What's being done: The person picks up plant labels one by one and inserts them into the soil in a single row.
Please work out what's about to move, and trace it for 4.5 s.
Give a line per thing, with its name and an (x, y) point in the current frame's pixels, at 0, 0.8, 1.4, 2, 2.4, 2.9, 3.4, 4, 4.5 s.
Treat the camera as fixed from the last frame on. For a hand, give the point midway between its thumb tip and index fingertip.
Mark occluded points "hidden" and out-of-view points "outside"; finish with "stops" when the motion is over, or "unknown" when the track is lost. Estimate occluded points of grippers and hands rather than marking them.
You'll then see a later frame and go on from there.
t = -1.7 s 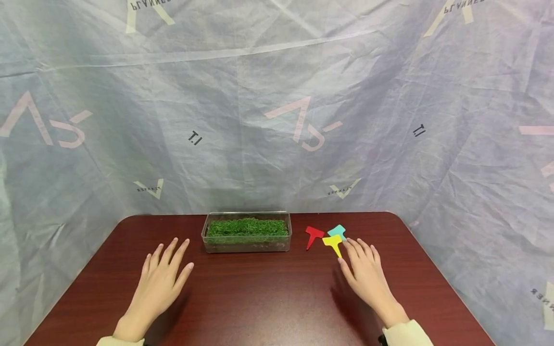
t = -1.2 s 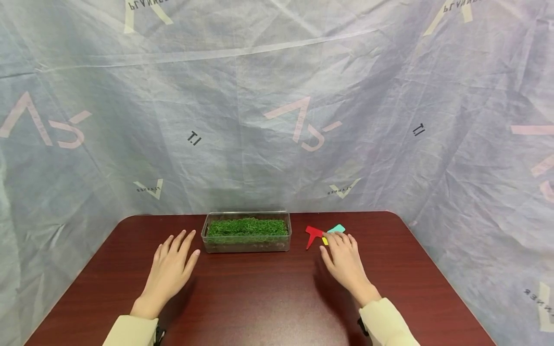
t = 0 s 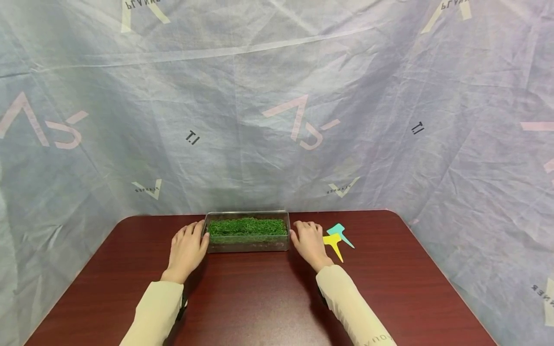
clear rectangular planter with grass: (247, 232) (247, 231) (247, 231) (249, 235) (251, 240) (253, 245) (255, 252) (257, 263) (257, 269)
left hand: (206, 228) (208, 225) (207, 226) (208, 232) (209, 237) (210, 243) (211, 251) (210, 261) (209, 268)
right hand: (293, 229) (289, 224) (288, 225) (291, 230) (294, 234) (297, 238) (301, 245) (305, 255) (307, 261)

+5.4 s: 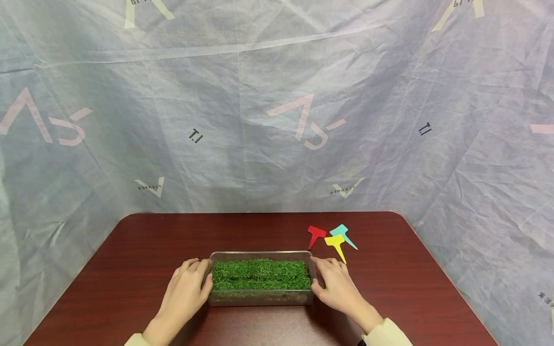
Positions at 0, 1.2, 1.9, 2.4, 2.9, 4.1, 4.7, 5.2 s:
right hand: (313, 269) (328, 240) (336, 238) (339, 241) (337, 240) (337, 240) stops

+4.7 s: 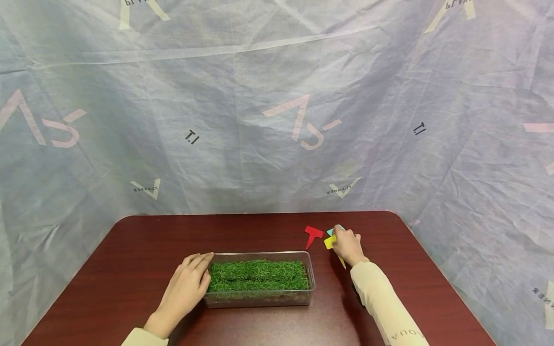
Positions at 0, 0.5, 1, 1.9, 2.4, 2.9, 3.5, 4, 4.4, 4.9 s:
yellow T-shaped plant label: (333, 244) (334, 242) (333, 235) (319, 227) (306, 226) (293, 231) (287, 250) (289, 259) (290, 263) (290, 266)
right hand: (335, 240) (337, 236) (337, 231) (323, 224) (310, 222) (296, 228) (290, 247) (292, 255) (293, 259) (294, 263)

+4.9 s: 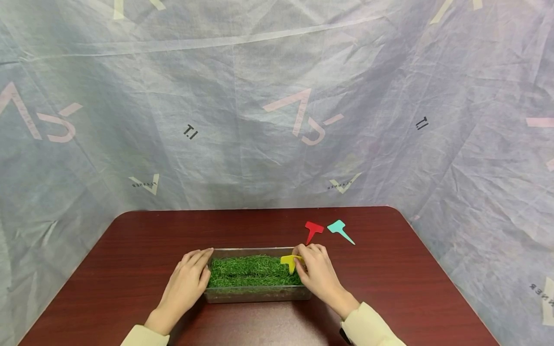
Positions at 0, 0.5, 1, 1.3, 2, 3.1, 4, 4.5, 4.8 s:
right hand: (294, 259) (293, 262) (293, 262) (294, 262) (293, 262) (297, 252) (312, 229) (318, 227) (321, 229)

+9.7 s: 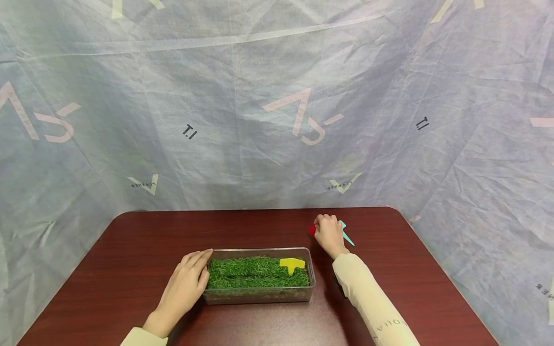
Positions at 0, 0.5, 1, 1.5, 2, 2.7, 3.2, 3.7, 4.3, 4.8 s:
red T-shaped plant label: (313, 230) (312, 225) (309, 221) (303, 218) (292, 219) (270, 231) (264, 242) (261, 254) (261, 261) (262, 263)
right hand: (317, 226) (317, 221) (314, 218) (307, 214) (296, 216) (274, 228) (268, 240) (266, 250) (265, 257) (265, 260)

